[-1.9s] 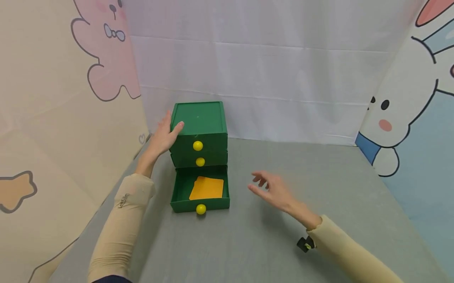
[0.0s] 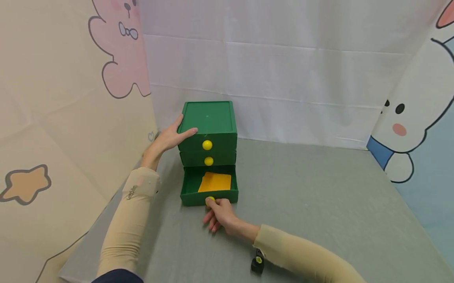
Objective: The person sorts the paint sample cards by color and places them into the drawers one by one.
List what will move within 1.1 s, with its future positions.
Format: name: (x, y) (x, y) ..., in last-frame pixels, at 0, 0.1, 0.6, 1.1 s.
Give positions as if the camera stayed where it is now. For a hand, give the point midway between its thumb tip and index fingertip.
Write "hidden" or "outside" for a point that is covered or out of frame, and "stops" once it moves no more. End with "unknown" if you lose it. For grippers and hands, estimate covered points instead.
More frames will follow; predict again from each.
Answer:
yellow paint sample card: (216, 182) (217, 181) (216, 172) hidden
green drawer with yellow knob: (209, 187) (210, 185) (210, 178) hidden
right hand: (204, 205) (205, 203) (205, 191) unknown

